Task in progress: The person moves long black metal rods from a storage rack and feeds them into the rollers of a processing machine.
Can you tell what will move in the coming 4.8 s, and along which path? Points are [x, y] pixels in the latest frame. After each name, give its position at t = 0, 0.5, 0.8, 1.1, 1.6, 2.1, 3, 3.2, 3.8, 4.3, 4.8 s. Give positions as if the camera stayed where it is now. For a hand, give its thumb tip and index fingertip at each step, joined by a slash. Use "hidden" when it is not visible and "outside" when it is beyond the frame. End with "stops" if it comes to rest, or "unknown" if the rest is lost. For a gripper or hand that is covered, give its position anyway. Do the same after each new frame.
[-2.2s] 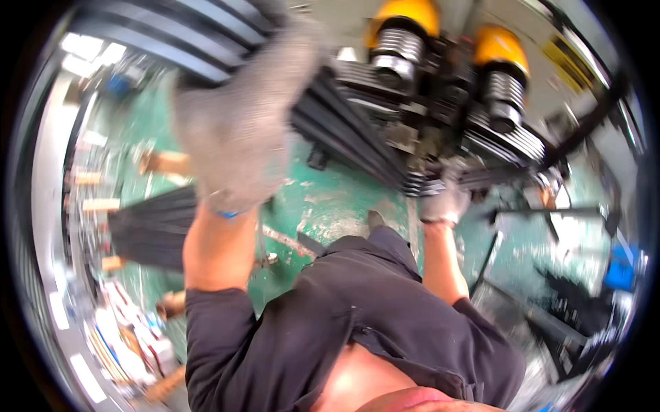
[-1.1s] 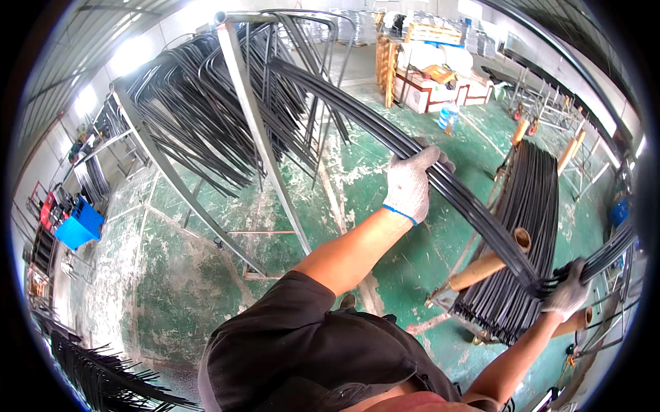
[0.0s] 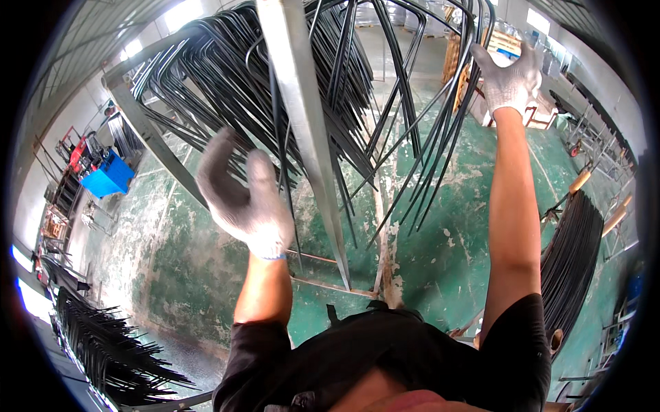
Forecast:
bundle of black metal rods: [476, 41] [415, 55] [401, 48] [406, 62] hidden hidden hidden hidden hidden hidden hidden
bundle of black metal rods: hidden hidden hidden hidden hidden hidden [539, 349] [543, 354] [501, 391] outside hidden
left hand: [253, 152]/[219, 139] [317, 102]/[304, 98] [317, 166]/[304, 160] [291, 264]/[291, 263] [392, 285]/[388, 283] [441, 332]/[439, 329] [492, 392]/[493, 387] [494, 390]/[493, 386] [520, 375]/[516, 382] outside unknown
right hand: [470, 44]/[511, 40] [381, 19]/outside [383, 8]/outside [424, 48]/[424, 35] [446, 296]/[452, 289] [496, 382]/[504, 389] [511, 376]/[508, 378] [520, 376]/[515, 377] outside outside outside

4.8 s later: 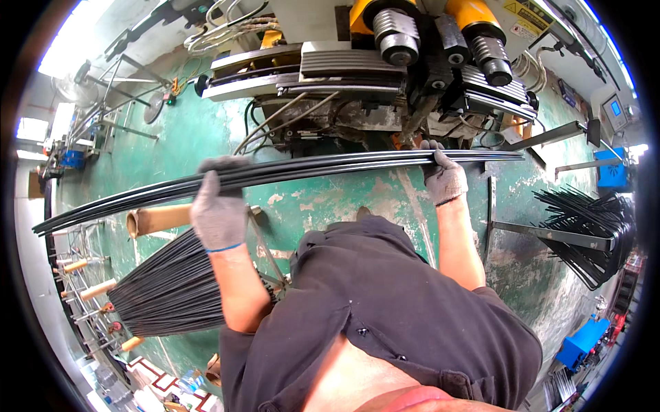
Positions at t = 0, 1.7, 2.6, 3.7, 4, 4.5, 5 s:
bundle of black metal rods: [309, 166] [408, 67] [384, 43] [225, 50] [228, 48] [334, 40] [426, 57]
left hand: [203, 176]/[208, 163] [226, 76]/[238, 72] [215, 76]/[224, 70] [140, 115]/[153, 107] [145, 109]/[157, 104] [134, 118]/[148, 111] [292, 148]/[293, 141]
right hand: [438, 151]/[437, 144] [418, 95]/[420, 93] [439, 128]/[428, 131] [411, 221]/[409, 231] [397, 217]/[397, 228] [392, 168]/[395, 176] [442, 179]/[443, 186]

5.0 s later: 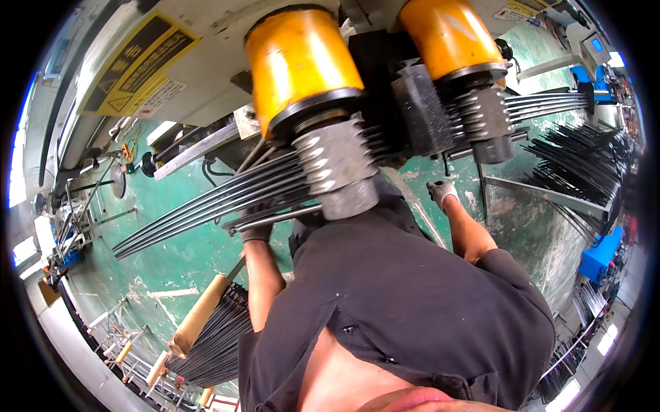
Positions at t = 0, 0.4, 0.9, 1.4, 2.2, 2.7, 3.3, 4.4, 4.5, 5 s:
bundle of black metal rods: [382, 142] [382, 142] [382, 142] [382, 142] [423, 203] [396, 174] [407, 176] [419, 203] [417, 209] [419, 216]
left hand: [267, 210]/[264, 201] [282, 186]/[278, 176] [277, 206]/[283, 199] [205, 204]/[216, 189] unknown
right hand: [427, 184]/[429, 189] [427, 202]/[429, 205] [414, 242]/[416, 244] [410, 180]/[410, 179] [381, 126]/[358, 119] [345, 101]/[328, 94] [350, 99]/[336, 89] [346, 101]/[337, 94] [343, 106]/[338, 97] [346, 113]/[340, 101]

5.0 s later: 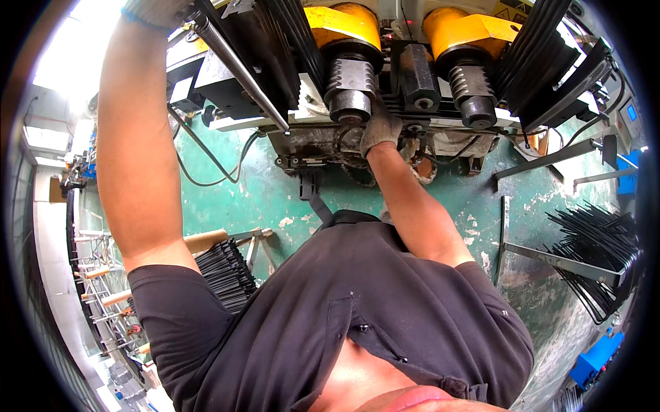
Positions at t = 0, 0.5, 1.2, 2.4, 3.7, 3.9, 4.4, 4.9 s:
bundle of black metal rods: [387, 105] [395, 104] [393, 140] [185, 362] outside outside hidden hidden
left hand: outside outside outside outside outside outside [206, 379]/[204, 378] [207, 381]/[205, 380]
right hand: [374, 94]/[374, 89] [371, 94]/[371, 91] [374, 129]/[370, 133] [188, 369]/[186, 359] [277, 410]/outside [238, 324]/[228, 317] [231, 290]/[222, 272] [232, 283]/[232, 275]

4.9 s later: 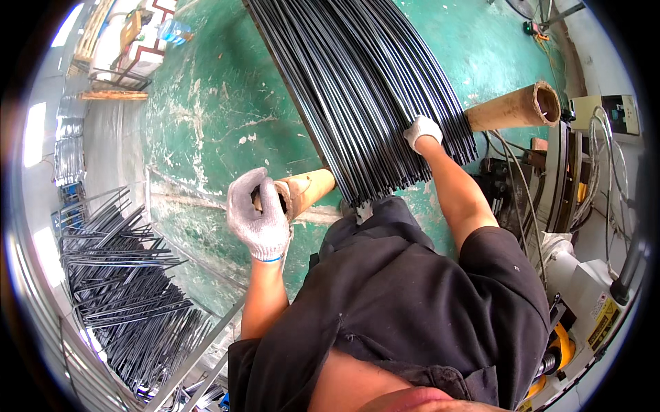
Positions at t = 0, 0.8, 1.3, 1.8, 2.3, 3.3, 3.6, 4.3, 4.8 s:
bundle of black metal rods: [387, 77] [375, 122] [396, 99] [392, 93] [405, 165] [460, 265] [478, 280] [499, 280] [529, 286]
left hand: [262, 181]/[260, 173] [324, 237]/[324, 245] [322, 263]/[323, 265] [358, 243]/[359, 238] [376, 178]/[376, 180] [482, 242]/[483, 244] [525, 252]/[522, 254] [549, 274]/[548, 277] [568, 254]/[567, 255]
right hand: [407, 132]/[416, 129] [403, 199]/[415, 201] [414, 154]/[422, 152] [409, 151]/[419, 146] [434, 284]/[444, 283] [459, 342]/[462, 340] [458, 348]/[463, 345] [448, 354]/[452, 353] [488, 334]/[494, 330]

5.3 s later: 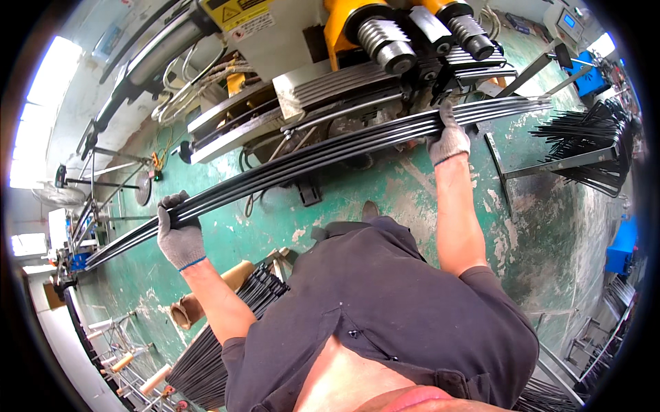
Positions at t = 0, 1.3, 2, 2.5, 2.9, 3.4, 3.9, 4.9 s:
bundle of black metal rods: [345, 146] [358, 72] [331, 64] [256, 98] [272, 95] [375, 78] [409, 53] [409, 53]
left hand: [160, 210]/[164, 202] [235, 119]/[244, 112] [228, 126]/[239, 116] [160, 188]/[170, 173] [140, 202]/[150, 191] [139, 219]/[148, 205] [340, 152]/[336, 142] [293, 146]/[294, 136]
right hand: [448, 105]/[444, 109] [423, 85]/[423, 92] [430, 130]/[427, 134] [430, 156]/[430, 158] [443, 209]/[452, 214] [434, 175]/[436, 178] [462, 160]/[462, 165] [434, 120]/[429, 121]

